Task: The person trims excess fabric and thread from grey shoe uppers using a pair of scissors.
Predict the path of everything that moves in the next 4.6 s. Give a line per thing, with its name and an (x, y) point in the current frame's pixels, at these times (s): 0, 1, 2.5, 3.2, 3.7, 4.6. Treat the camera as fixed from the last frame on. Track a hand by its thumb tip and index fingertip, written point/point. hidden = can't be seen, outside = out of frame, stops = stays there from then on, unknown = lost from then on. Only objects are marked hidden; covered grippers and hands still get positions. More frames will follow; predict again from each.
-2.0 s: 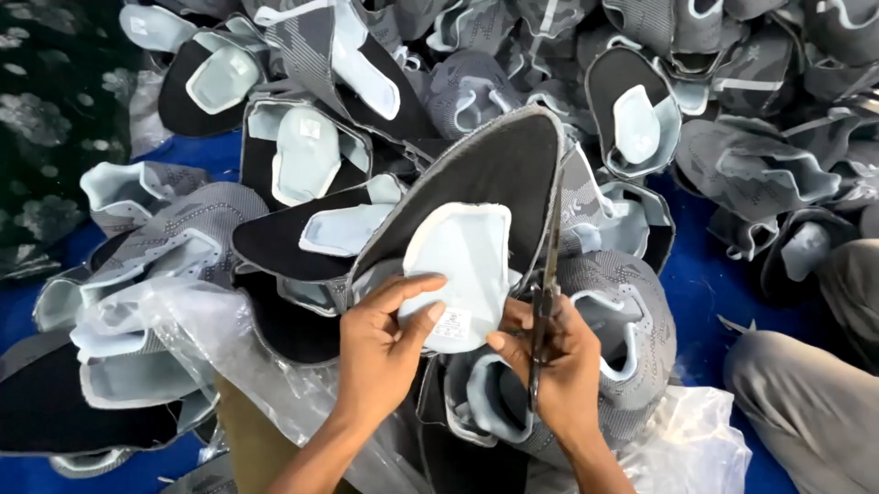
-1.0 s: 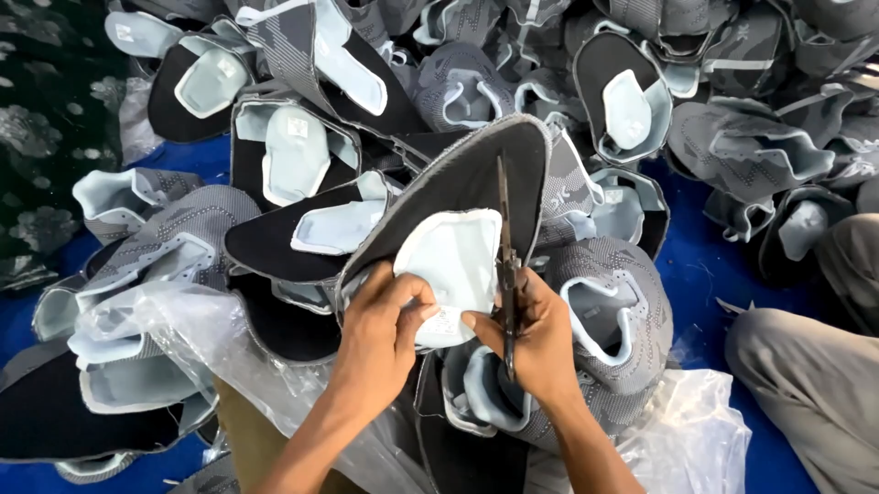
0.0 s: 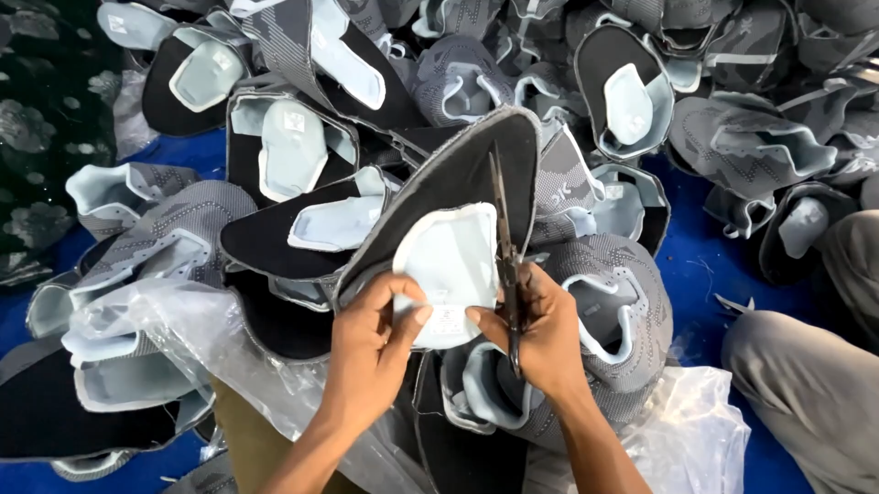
black-handled scissors: (507, 261) (564, 332) (583, 274) (730, 294) (661, 298) (618, 278)
grey knit shoe upper: (444, 231) (430, 213) (434, 342) hidden hidden hidden
grey knit shoe upper: (558, 173) (558, 173) (558, 173) (558, 173) (540, 165) (456, 296)
left hand: (426, 311)/(420, 303) (411, 301)/(384, 273) (379, 341)/(383, 315) (416, 284)/(407, 218) (562, 239)/(560, 176) (404, 384)/(413, 344)
right hand: (470, 314)/(495, 297) (542, 382)/(585, 338) (511, 328)/(536, 320) (644, 334)/(655, 310) (596, 327)/(603, 315) (584, 337)/(561, 310)

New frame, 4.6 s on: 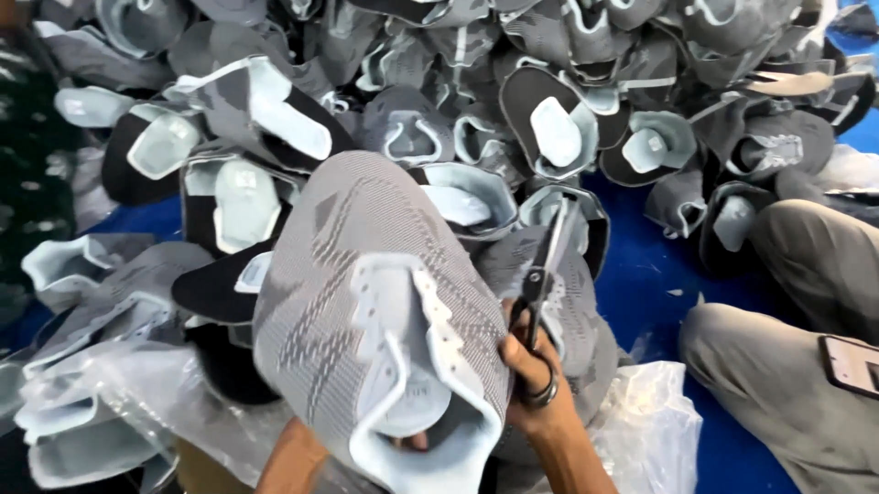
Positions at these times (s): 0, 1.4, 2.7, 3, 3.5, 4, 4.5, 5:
black-handled scissors: (537, 284) (514, 271) (524, 272) (524, 274) (530, 315) (500, 360) (456, 359) (465, 358)
grey knit shoe upper: (385, 322) (283, 280) (333, 299) (405, 353) (388, 334) (356, 362) (343, 358) (346, 385)
left hand: (361, 419)/(367, 377) (218, 328)/(209, 300) (326, 394)/(290, 394) (310, 383)/(298, 415) (335, 362)/(339, 337) (297, 363)/(260, 348) (356, 343)/(337, 299) (354, 360)/(354, 330)
right hand: (509, 343)/(495, 321) (440, 328)/(463, 311) (507, 329)/(498, 318) (502, 339)/(498, 302) (468, 384)/(496, 357) (481, 420)/(517, 358) (471, 408)/(489, 360) (470, 406)/(493, 355)

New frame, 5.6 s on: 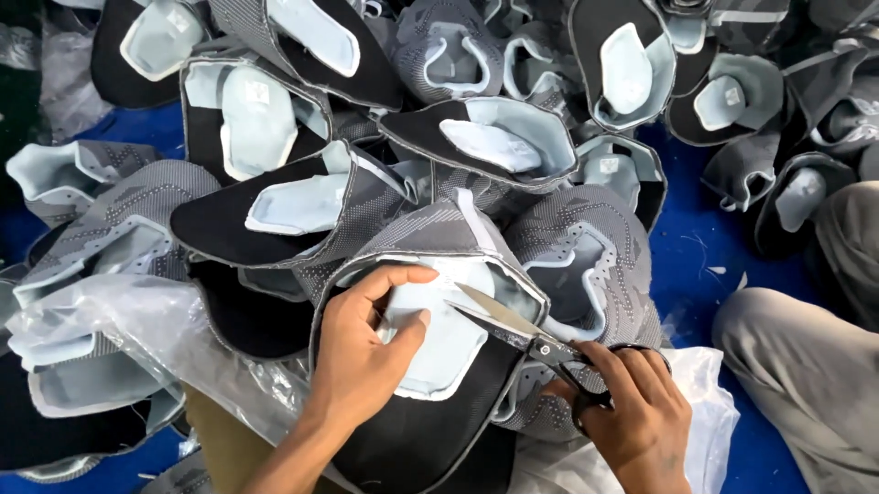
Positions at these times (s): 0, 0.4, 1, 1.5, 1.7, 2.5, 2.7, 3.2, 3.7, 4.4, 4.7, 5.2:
black-handled scissors: (547, 349) (546, 352) (547, 358) (545, 355) (541, 357) (524, 354) (528, 351) (545, 360) (535, 365) (647, 363) (712, 261) (648, 259)
grey knit shoe upper: (426, 340) (438, 347) (443, 338) (453, 342) (455, 341) (446, 333) (442, 337) (446, 349) (443, 349) (440, 340) (440, 340) (436, 345)
left hand: (426, 319)/(434, 279) (436, 323)/(441, 283) (441, 322)/(443, 281) (451, 331)/(452, 287) (452, 332)/(454, 287) (456, 306)/(452, 294) (443, 311)/(446, 302) (444, 309)/(438, 305) (444, 318)/(437, 313) (384, 322)/(375, 321) (336, 323)/(319, 319) (373, 370)/(370, 341)
right hand: (551, 385)/(586, 341) (546, 394)/(583, 347) (555, 396)/(587, 353) (557, 396)/(583, 353) (547, 397)/(579, 356) (515, 399)/(556, 361) (541, 394)/(566, 355) (547, 397)/(577, 365) (553, 409)/(576, 360) (596, 395)/(663, 359) (651, 298)/(681, 285) (612, 292)/(627, 285)

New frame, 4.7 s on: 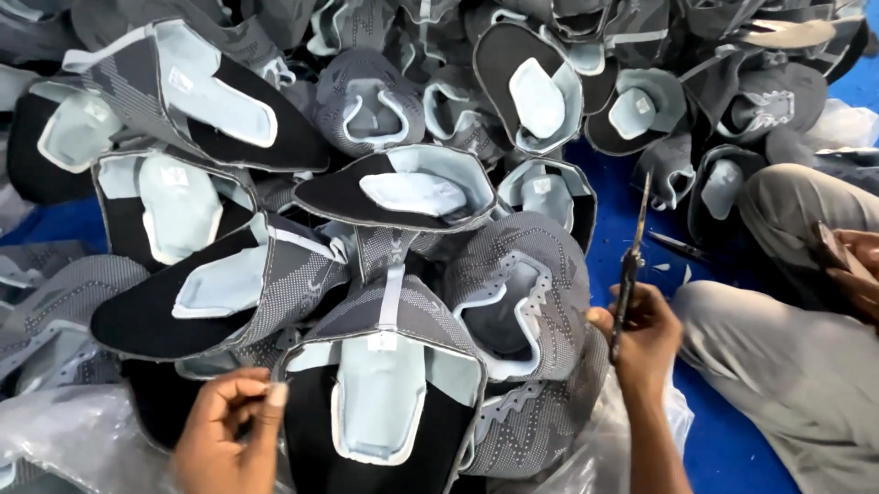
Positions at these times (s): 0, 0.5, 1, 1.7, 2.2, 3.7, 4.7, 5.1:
black-handled scissors: (632, 268) (583, 270) (584, 273) (586, 272) (595, 270) (536, 281) (546, 285) (559, 282)
grey knit shoe upper: (401, 189) (401, 189) (401, 189) (410, 200) (396, 222) (406, 313) (416, 306) (414, 304)
left hand: (278, 390)/(260, 389) (328, 430)/(324, 399) (134, 384)/(149, 331) (417, 220)/(374, 164) (345, 170)/(338, 160) (418, 289)/(405, 260) (412, 293)/(409, 255) (400, 276)/(406, 242)
right hand: (584, 311)/(611, 293) (556, 308)/(570, 298) (556, 306)/(571, 295) (555, 303)/(570, 296) (564, 299)/(573, 297) (467, 319)/(480, 318) (478, 319)/(485, 318) (507, 304)/(526, 299)

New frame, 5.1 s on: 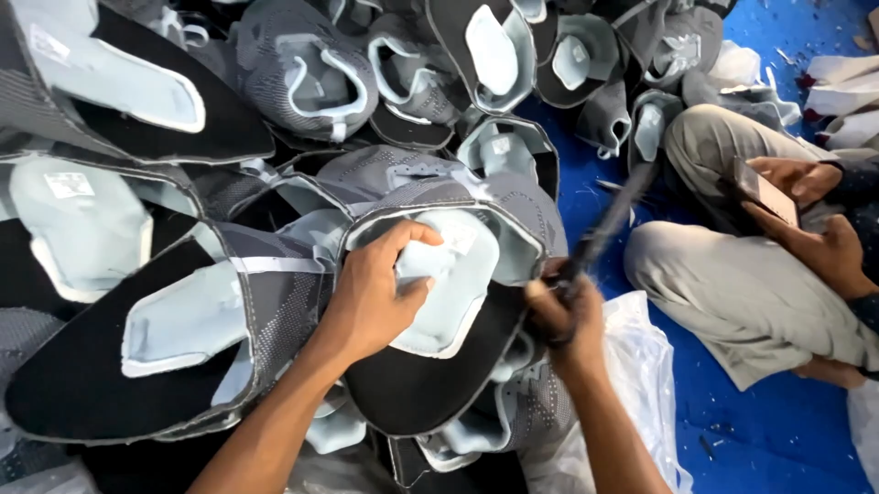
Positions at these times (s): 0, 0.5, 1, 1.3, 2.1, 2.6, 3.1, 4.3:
black-handled scissors: (582, 255) (541, 327) (537, 318) (538, 318) (533, 320) (527, 327) (529, 323) (536, 315)
left hand: (431, 279)/(433, 239) (433, 280)/(430, 245) (432, 274)/(429, 251) (430, 271)/(428, 251) (431, 275)/(430, 252) (437, 277)/(440, 267) (456, 280)/(448, 266) (440, 284)/(438, 277)
right hand: (533, 286)/(545, 275) (531, 365)/(567, 328) (539, 351)/(566, 314) (536, 351)/(568, 314) (532, 358)/(563, 321) (514, 373)/(552, 329) (513, 365)/(552, 326) (558, 349)/(575, 309)

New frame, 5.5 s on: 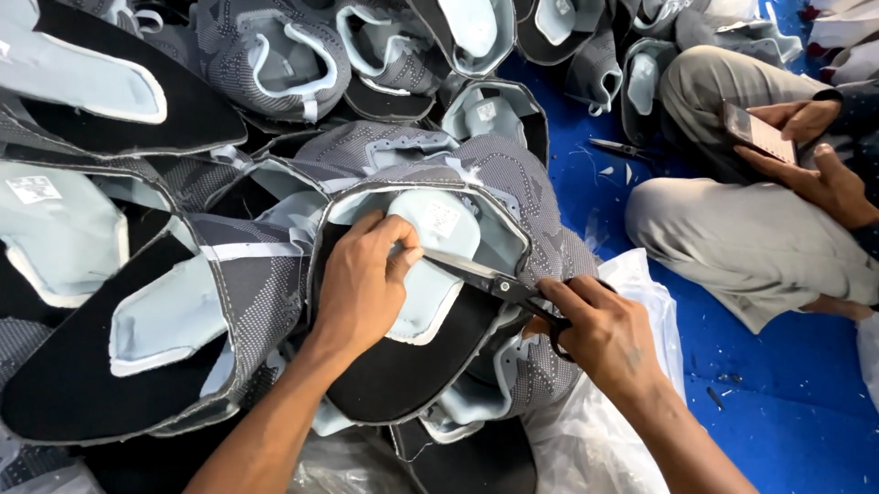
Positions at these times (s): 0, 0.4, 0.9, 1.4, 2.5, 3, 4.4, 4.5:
black-handled scissors: (508, 288) (506, 289) (529, 296) (505, 312) (503, 247) (497, 252) (533, 226) (550, 208)
grey knit shoe upper: (416, 288) (417, 289) (423, 287) (408, 291) (404, 290) (401, 293) (424, 283) (429, 260)
left hand: (416, 254)/(409, 243) (417, 256)/(410, 245) (412, 244)/(404, 240) (405, 238)/(394, 235) (395, 259)/(376, 240) (390, 274)/(375, 258) unknown
right hand: (539, 321)/(542, 285) (521, 333)/(540, 289) (538, 347)/(566, 294) (519, 352)/(538, 305) (472, 296)/(503, 280) (470, 302)/(498, 273) (499, 270)/(522, 263) (509, 263)/(531, 257)

